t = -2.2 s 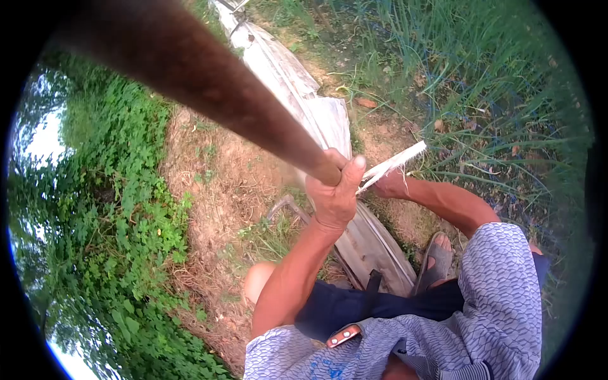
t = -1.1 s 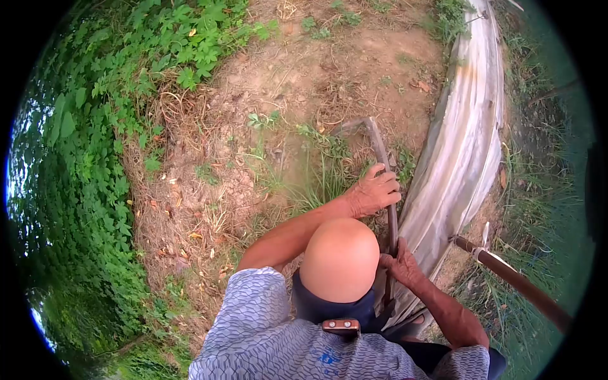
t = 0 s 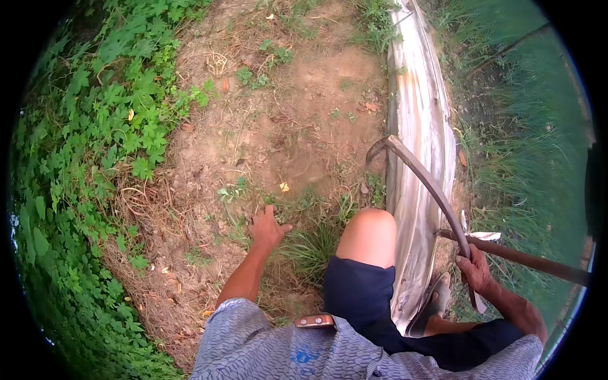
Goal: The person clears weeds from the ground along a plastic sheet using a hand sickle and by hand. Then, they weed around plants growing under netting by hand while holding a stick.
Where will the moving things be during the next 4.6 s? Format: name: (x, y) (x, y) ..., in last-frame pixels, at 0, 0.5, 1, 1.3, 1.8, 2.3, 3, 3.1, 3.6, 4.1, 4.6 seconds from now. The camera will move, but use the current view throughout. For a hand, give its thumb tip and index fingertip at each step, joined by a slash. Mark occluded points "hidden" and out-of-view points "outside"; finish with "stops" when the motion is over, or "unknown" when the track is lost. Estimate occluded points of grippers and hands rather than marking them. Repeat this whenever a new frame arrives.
long-handled sickle: (435, 190) (419, 148) (369, 72) (362, 34) (355, 58) (335, 35) (364, 39) (363, 48) (369, 47) (363, 64) (358, 2)
small grass sprig: hidden hidden hidden hidden (296, 25) (296, 25) (296, 25) (296, 25) (294, 26) (272, 21) (251, 29)
left hand: (290, 227)/(274, 212) (289, 227)/(269, 214) (286, 288)/(289, 286) (274, 297)/(279, 294) (259, 265)/(266, 263) (242, 214)/(251, 216) (253, 57)/(257, 68) (280, 49)/(277, 58) (298, 35)/(294, 30) (278, 33)/(276, 36) (268, 39)/(262, 46)
right hand: (457, 259)/(460, 257) (450, 208)/(461, 201) (374, 99)/(378, 111) (364, 51)/(362, 61) (374, 104)/(377, 119) (345, 69)/(346, 85) (382, 83)/(383, 99) (379, 87)/(377, 104) (394, 74)/(401, 94) (376, 109)/(375, 125) (348, 31)/(349, 44)

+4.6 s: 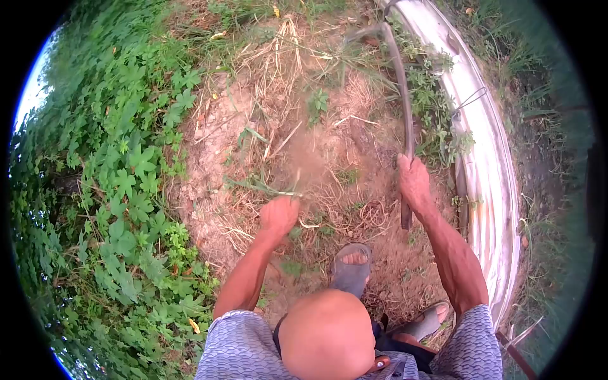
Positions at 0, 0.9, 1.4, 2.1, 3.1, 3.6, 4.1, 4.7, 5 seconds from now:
long-handled sickle: (404, 93) (421, 80) (430, 72) (399, 141) (440, 190) (462, 227) (446, 259) (471, 256) (502, 250)
long-bladed grass clump: (342, 59) (342, 59) (342, 59) (335, 112) (351, 116) (346, 207) (376, 219) stops
left hand: (294, 200)/(289, 206) (295, 199)/(289, 205) (296, 198)/(290, 205) (297, 200)/(290, 203) (347, 123)/(327, 89) (327, 201)/(327, 196) (423, 163)/(419, 150) (443, 177)/(446, 168) (442, 174)/(436, 167)
right hand: (402, 157)/(404, 168) (406, 136)/(404, 150) (411, 131)/(408, 145) (421, 234)/(428, 236) (447, 290)/(453, 291) (458, 332)/(458, 334) (428, 350)/(428, 354) (440, 343)/(440, 350) (455, 333)/(451, 340)

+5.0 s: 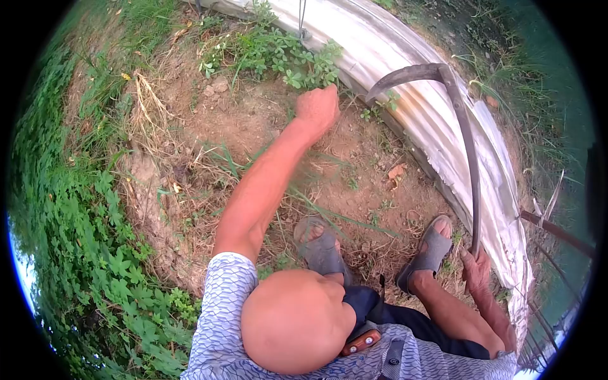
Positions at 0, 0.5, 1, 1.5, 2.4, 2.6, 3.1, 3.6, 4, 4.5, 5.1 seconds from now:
long-handled sickle: (466, 128) (467, 146) (465, 165) (479, 147) (469, 136) (465, 135) (458, 136) (453, 133) (444, 140) (444, 137) (444, 134)
leafy green weed bunch: (277, 54) (277, 54) (277, 54) (277, 54) (277, 54) (277, 54) (266, 47) (257, 48) (249, 43) (256, 48) (256, 48)
left hand: (337, 98)/(326, 98) (361, 93)/(339, 89) (386, 57)/(374, 61) (363, 126)/(370, 120) (353, 124)/(341, 123) (328, 89)/(326, 79) (304, 70)/(290, 60) (342, 86)/(330, 96) (291, 63)/(286, 53) (266, 84)/(266, 83) (295, 96)/(293, 92)
right hand: (464, 249)/(468, 255) (461, 263)/(465, 270) (461, 270)/(463, 277) (467, 261)/(469, 267) (466, 258)/(468, 261) (465, 257)/(466, 262) (461, 257)/(466, 262) (459, 254)/(465, 259) (458, 253)/(463, 257) (456, 255)/(461, 260) (455, 249)/(460, 255)

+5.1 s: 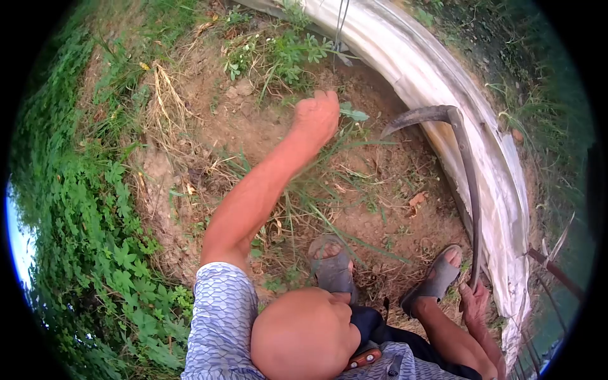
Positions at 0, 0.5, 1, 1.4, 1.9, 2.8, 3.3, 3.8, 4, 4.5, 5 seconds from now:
long-handled sickle: (468, 166) (466, 169) (459, 170) (459, 172) (459, 170) (447, 108) (390, 103) (409, 119) (439, 92) (411, 143) (407, 141)
leafy green weed bunch: (290, 54) (290, 54) (290, 54) (275, 36) (270, 57) (293, 83) (292, 90) (295, 128) (318, 207) (329, 184) (329, 184)
left hand: (325, 110)/(323, 106) (325, 96)/(319, 89) (347, 94)/(338, 93) (322, 67)/(316, 45) (278, 56)/(272, 54) (300, 97)/(297, 83) (280, 81)/(275, 83) (280, 117)/(276, 117) (303, 195)/(300, 192) (301, 141)/(299, 119) (295, 170)/(302, 157)
right hand: (462, 283)/(466, 287) (462, 283)/(465, 289) (460, 287)/(464, 291) (459, 287)/(464, 293) (459, 286)/(464, 290) (471, 238)/(478, 242) (411, 194)/(423, 194) (430, 224)/(439, 222) (447, 204)/(456, 202) (431, 244)/(441, 242) (431, 248)/(439, 246)

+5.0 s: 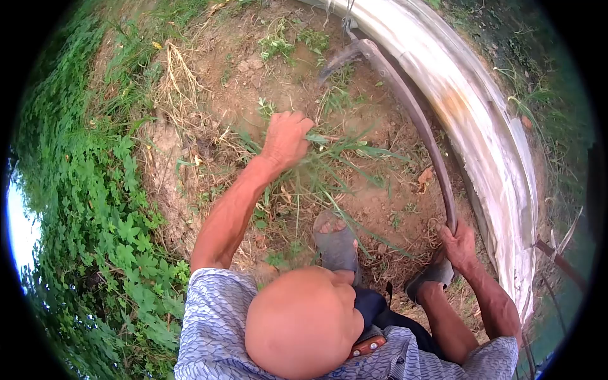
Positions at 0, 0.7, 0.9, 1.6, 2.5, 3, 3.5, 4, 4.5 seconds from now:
long-handled sickle: (415, 112) (420, 128) (447, 171) (431, 148) (340, 85) (307, 92) (374, 105) stops
long-bladed grass clump: (313, 166) (313, 166) (304, 171) (234, 168) (258, 198) (258, 198) (258, 198) hidden hidden
leafy green weed bunch: (337, 147) (337, 147) (336, 164) (228, 159) hidden hidden hidden hidden hidden
left hand: (303, 139)/(310, 127) (317, 116)/(313, 87) (323, 159)/(318, 115) (219, 158)/(196, 142) (225, 189)/(222, 178) (276, 225)/(279, 199) (361, 221)/(346, 176) (442, 139)/(421, 118) outside
right hand: (439, 227)/(448, 226) (442, 231)/(450, 232) (466, 278)/(473, 278) (453, 269)/(461, 265) (425, 229)/(443, 209) (399, 165)/(413, 161) (463, 88)/(461, 89) (528, 94)/(524, 87) (524, 89)/(524, 90)

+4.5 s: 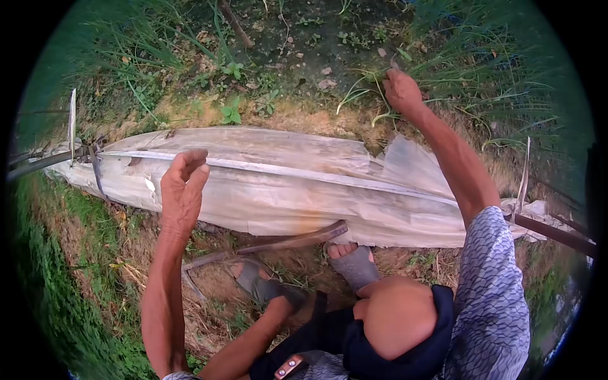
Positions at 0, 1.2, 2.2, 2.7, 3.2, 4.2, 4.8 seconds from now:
handful of small weed seedlings: (380, 76) (369, 66) (390, 37) (382, 32) (381, 36) (351, 38) (375, 19)
left hand: (205, 167)/(203, 153) (226, 138)/(220, 131) stops
right hand: (385, 81)/(387, 80) (372, 76)/(373, 81) (391, 42)/(389, 38) (385, 38)/(389, 34) (385, 43)/(386, 40) (365, 43)/(362, 41) (375, 31)/(378, 29)

